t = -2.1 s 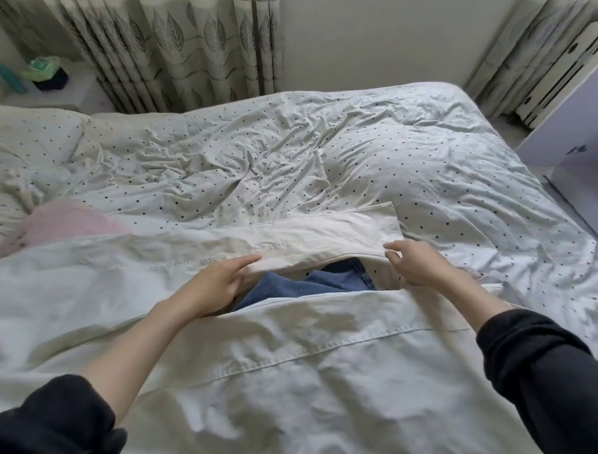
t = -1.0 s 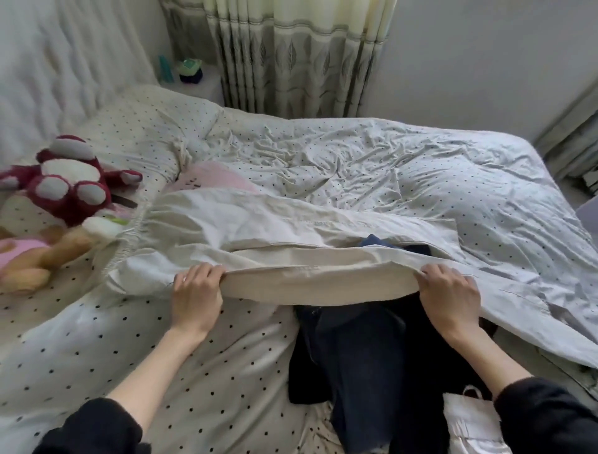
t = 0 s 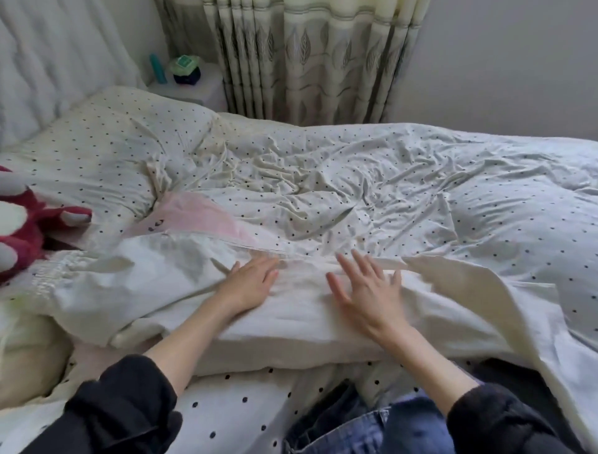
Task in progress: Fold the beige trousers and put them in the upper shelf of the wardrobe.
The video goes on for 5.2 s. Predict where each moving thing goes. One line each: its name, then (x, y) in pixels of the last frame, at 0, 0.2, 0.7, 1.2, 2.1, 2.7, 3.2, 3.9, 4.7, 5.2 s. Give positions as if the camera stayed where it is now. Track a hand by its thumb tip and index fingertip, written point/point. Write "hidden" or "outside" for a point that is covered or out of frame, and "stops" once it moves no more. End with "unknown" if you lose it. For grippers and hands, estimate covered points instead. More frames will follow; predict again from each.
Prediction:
beige trousers: (299, 309) (282, 315) (295, 307) (307, 306) (313, 302) outside outside outside hidden hidden
left hand: (275, 267)/(278, 251) (261, 274)/(261, 252) (307, 295)/(307, 266) (452, 372)/(429, 311) (353, 338)/(394, 309) outside outside unknown
right hand: (329, 270)/(336, 246) (305, 313)/(318, 281) (380, 291)/(381, 274) (588, 296)/(569, 277) outside/(586, 339) outside unknown

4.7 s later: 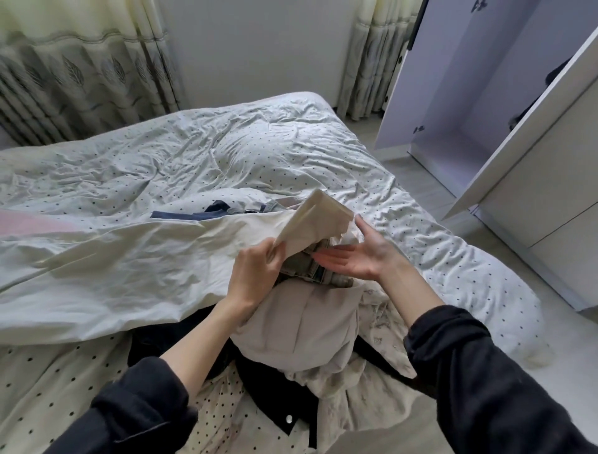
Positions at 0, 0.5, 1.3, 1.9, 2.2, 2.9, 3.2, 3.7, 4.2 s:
beige trousers: (131, 276) (123, 278) (72, 277) (102, 281) (107, 280) (116, 275) (106, 277) (19, 285) (51, 284)
left hand: (281, 243)/(272, 262) (311, 284)/(320, 263) (198, 246)/(214, 242) (214, 278)/(194, 262) (214, 270)/(200, 251) (239, 269)/(235, 245) (228, 265)/(228, 246) (76, 256)/(93, 240) (135, 281)/(147, 252)
right hand: (348, 213)/(323, 253) (340, 227)/(338, 225) (234, 227)/(228, 230) (233, 242)/(227, 217) (246, 234)/(242, 210) (266, 248)/(272, 245) (251, 268)/(249, 269) (105, 275)/(120, 268) (179, 269)/(179, 279)

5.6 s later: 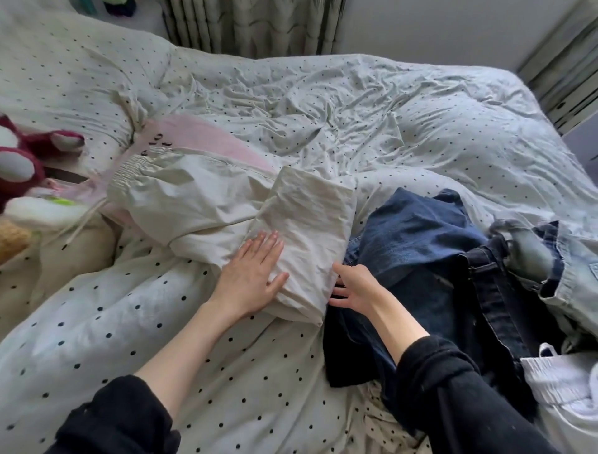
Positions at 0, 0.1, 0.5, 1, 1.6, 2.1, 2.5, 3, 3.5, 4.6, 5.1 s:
beige trousers: (252, 225) (254, 225) (280, 228) (296, 239) (272, 231) (261, 230) (266, 234) (271, 265) (272, 264) (271, 270) (285, 280)
left hand: (286, 273)/(281, 232) (288, 272)/(282, 232) (325, 269)/(316, 242) (289, 246)/(306, 239) (224, 227)/(217, 227) (249, 236)/(232, 213) (245, 239)/(232, 216) (251, 300)/(236, 253) (220, 284)/(225, 256) (272, 229)/(254, 196) (246, 259)/(218, 228)
right hand: (329, 270)/(327, 270) (325, 271)/(328, 271) (365, 250)/(370, 247) (330, 228)/(330, 228) (277, 242)/(288, 203) (274, 237)/(276, 216) (301, 230)/(306, 234) (307, 329)/(302, 333) (331, 252)/(326, 257) (326, 311)/(323, 323) (347, 267)/(345, 267)

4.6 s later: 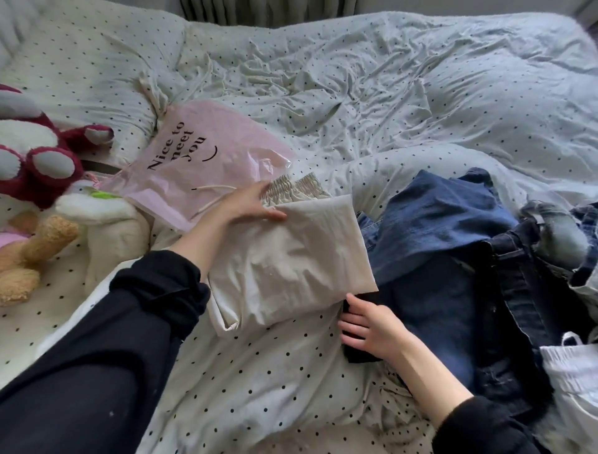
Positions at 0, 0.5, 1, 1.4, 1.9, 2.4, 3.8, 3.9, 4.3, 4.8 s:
beige trousers: (290, 257) (303, 267) (313, 275) (392, 328) outside hidden outside outside outside outside
left hand: (289, 218)/(272, 184) (266, 249)/(239, 217) (266, 255)/(267, 244) (301, 328)/(306, 304) outside unknown
right hand: (343, 296)/(340, 307) (364, 254)/(362, 255) (361, 291)/(361, 289) (459, 333)/(466, 331) outside unknown

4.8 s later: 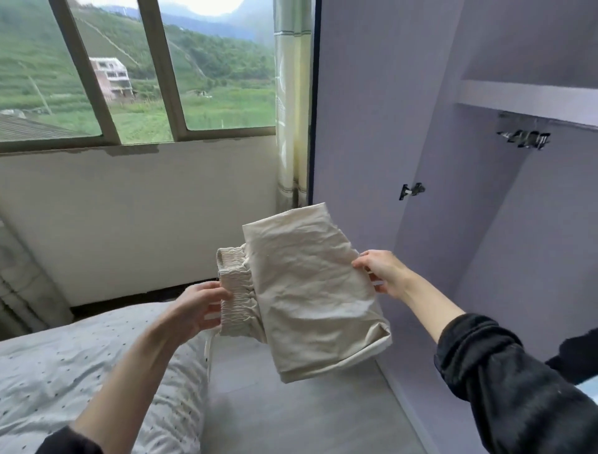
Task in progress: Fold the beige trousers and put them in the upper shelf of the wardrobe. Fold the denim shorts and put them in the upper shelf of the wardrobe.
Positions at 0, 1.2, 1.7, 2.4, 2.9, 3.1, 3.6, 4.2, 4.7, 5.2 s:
beige trousers: (308, 292) outside outside outside outside outside outside hidden hidden hidden
left hand: (233, 297)/(237, 289) outside outside outside outside outside outside outside unknown
right hand: (352, 267)/(350, 263) outside outside outside outside outside outside outside unknown

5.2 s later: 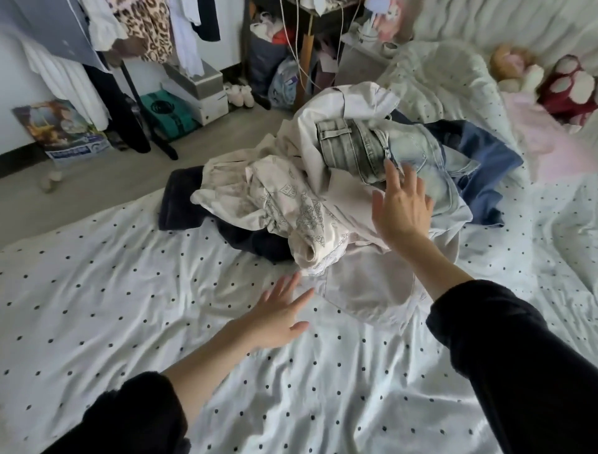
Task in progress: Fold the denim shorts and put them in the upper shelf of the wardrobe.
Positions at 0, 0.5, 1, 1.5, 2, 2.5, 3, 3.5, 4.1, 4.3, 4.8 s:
faded denim shorts: (388, 159) (386, 171) (563, 381) outside outside outside outside outside outside outside outside
left hand: (307, 318)/(312, 283) (313, 321)/(313, 290) (498, 400)/(484, 333) outside outside outside outside outside outside outside outside
right hand: (378, 187)/(391, 156) (408, 192)/(403, 185) outside outside outside outside outside outside outside outside outside

